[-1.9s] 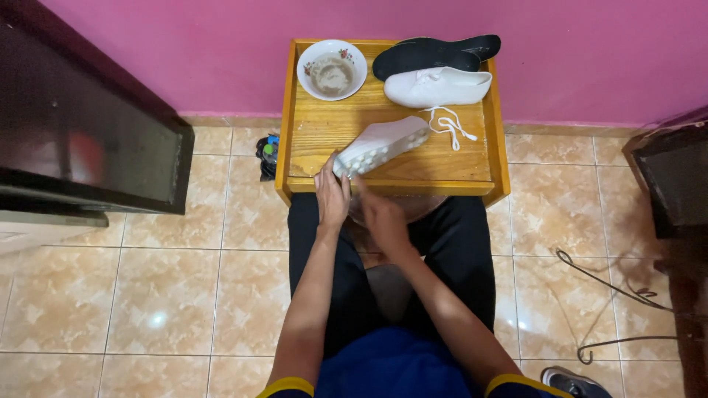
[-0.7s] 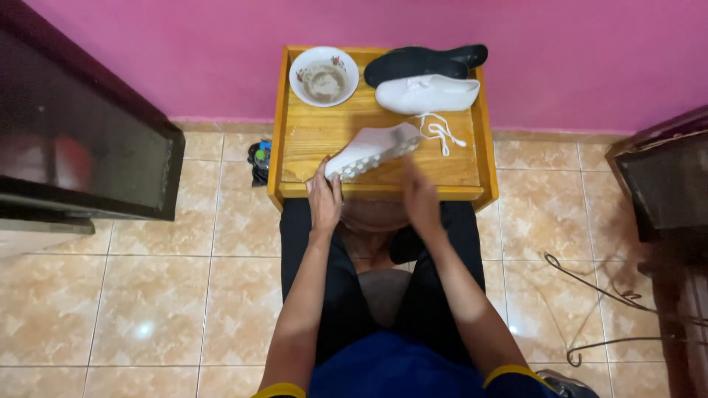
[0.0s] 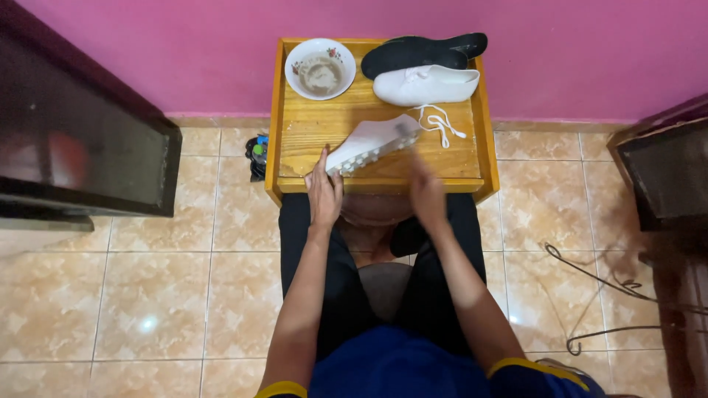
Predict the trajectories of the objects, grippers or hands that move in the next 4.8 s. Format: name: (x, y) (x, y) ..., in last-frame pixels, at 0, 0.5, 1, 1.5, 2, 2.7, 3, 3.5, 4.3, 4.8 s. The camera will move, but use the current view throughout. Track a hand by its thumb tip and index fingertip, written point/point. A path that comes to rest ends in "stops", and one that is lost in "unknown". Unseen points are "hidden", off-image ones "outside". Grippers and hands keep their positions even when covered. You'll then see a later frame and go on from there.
toothbrush: (407, 146) (382, 158) (358, 172) (363, 168) (388, 157) (415, 139) (402, 141) (418, 138) (413, 140) (415, 143)
right hand: (411, 172)/(409, 155) (385, 187)/(378, 182) (372, 202)/(364, 175) (374, 199)/(368, 173) (390, 183)/(389, 159) (418, 168)/(414, 156) (409, 167)/(407, 156) (418, 161)/(415, 149) (413, 165)/(411, 140) (419, 168)/(415, 148)

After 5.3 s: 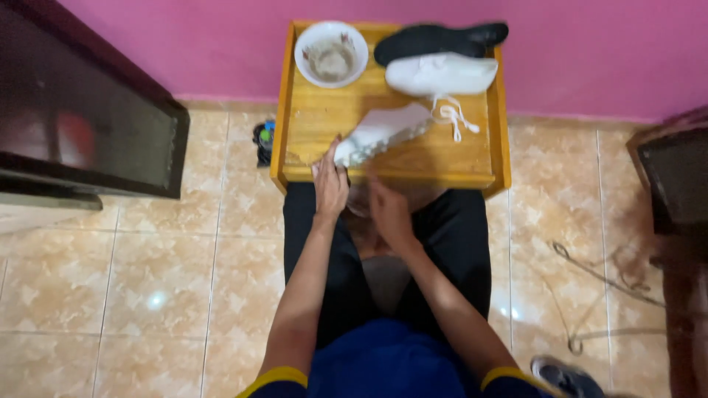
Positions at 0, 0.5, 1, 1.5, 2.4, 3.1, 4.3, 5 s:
toothbrush: (367, 169) (374, 157) (361, 166) (354, 161) (389, 150) (377, 148) (413, 130) (377, 150)
left hand: (340, 164)/(338, 138) (339, 163)/(337, 136) (342, 161)/(340, 135) (346, 159)/(343, 134) stops
right hand: (370, 194)/(366, 186) (375, 193)/(371, 184) (367, 194)/(364, 170) (369, 189)/(356, 165) (390, 184)/(386, 162) (383, 183)/(377, 155) (415, 155)/(412, 145) (386, 183)/(381, 165)

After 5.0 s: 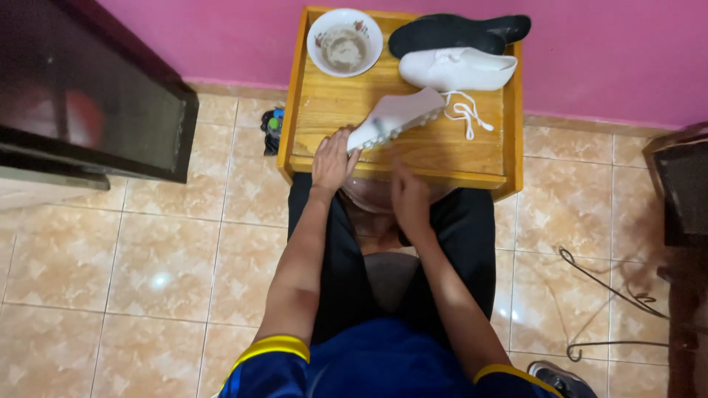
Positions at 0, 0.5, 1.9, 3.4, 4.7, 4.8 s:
toothbrush: (388, 142) (386, 144) (411, 134) (394, 142) (410, 138) (363, 154)
right hand: (395, 176)/(392, 157) (392, 181)/(387, 158) (421, 165)/(413, 147) (397, 170)/(391, 156) (411, 168)/(413, 158) (378, 189)/(372, 168)

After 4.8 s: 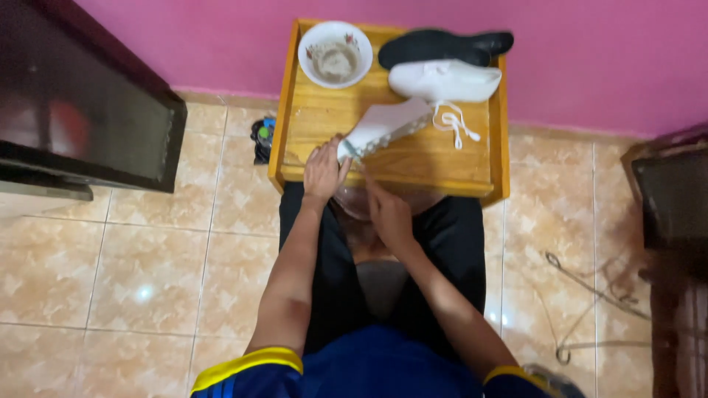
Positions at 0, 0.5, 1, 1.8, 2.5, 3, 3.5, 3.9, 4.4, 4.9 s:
white soccer cleat: (385, 126) (384, 128) (385, 127) (385, 123) (383, 119) (405, 113) (416, 99) (359, 130) (343, 135) (326, 128)
toothbrush: (358, 161) (394, 143) (433, 117) (372, 148) (356, 171) (422, 171) (428, 173) (405, 178) (382, 175) (317, 54)
left hand: (350, 155)/(338, 136) (350, 156)/(338, 137) (350, 154)/(339, 134) (351, 150)/(336, 132) (348, 153)/(337, 129) (411, 116)/(408, 91) (420, 117)/(437, 78) (336, 137)/(320, 105) (312, 152)/(300, 114) (303, 158)/(287, 116)
right hand: (374, 195)/(368, 175) (392, 172)/(392, 159) (437, 140)/(435, 118) (373, 186)/(375, 156) (362, 204)/(361, 191) (417, 198)/(427, 177) (423, 197)/(435, 180) (402, 202)/(409, 187) (380, 201)/(377, 201) (332, 67)/(334, 67)

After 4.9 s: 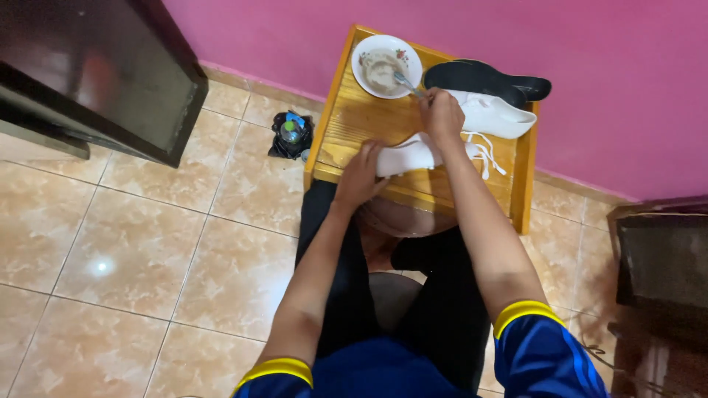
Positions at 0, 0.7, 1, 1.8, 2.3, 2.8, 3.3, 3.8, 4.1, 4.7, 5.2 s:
white soccer cleat: (416, 156) (433, 164) (433, 158) (434, 155) (435, 155) (435, 156) (435, 158) stops
toothbrush: (410, 87) (418, 96) (448, 156) (443, 192) (444, 184) (420, 195) (413, 197) (423, 189) (448, 193) (468, 188) (400, 203)
left hand: (386, 179)/(384, 141) (405, 192)/(396, 159) (397, 190)/(385, 158) (401, 186)/(389, 158) (402, 185)/(390, 156) (401, 185)/(389, 152) (401, 188)/(391, 155) (395, 189)/(393, 154) (394, 192)/(392, 153) (395, 193)/(388, 155) (393, 195)/(388, 158)
right hand: (423, 100)/(423, 101) (429, 111)/(430, 110) (458, 193)/(455, 173) (443, 217)/(442, 204) (449, 217)/(448, 204) (426, 222)/(426, 210) (424, 226)/(423, 214) (437, 222)/(436, 213) (451, 220)/(453, 207) (469, 218)/(473, 205) (411, 238)/(411, 220)

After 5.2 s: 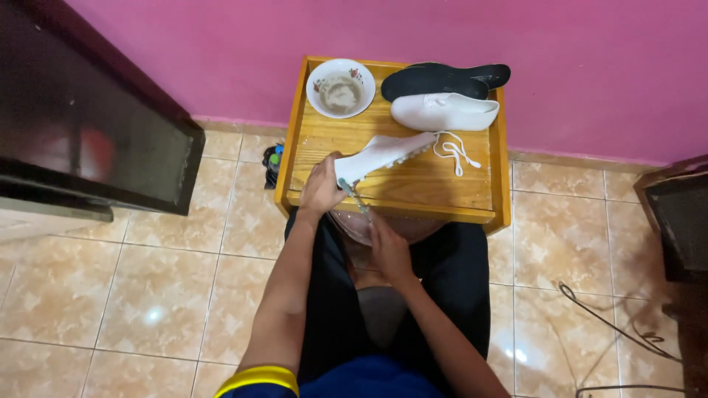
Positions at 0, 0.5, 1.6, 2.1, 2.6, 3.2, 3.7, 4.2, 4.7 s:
toothbrush: (356, 198) (365, 192) (363, 190) (413, 173) (425, 163) (414, 163) (393, 172) (408, 173) (425, 158)
right hand: (371, 230)/(369, 212) (377, 223)/(375, 211) (373, 220)/(370, 207) (413, 199)/(413, 183) (426, 193)/(429, 182) (422, 200)/(417, 191) (406, 206)/(401, 193) (413, 203)/(409, 195) (427, 192)/(424, 177)

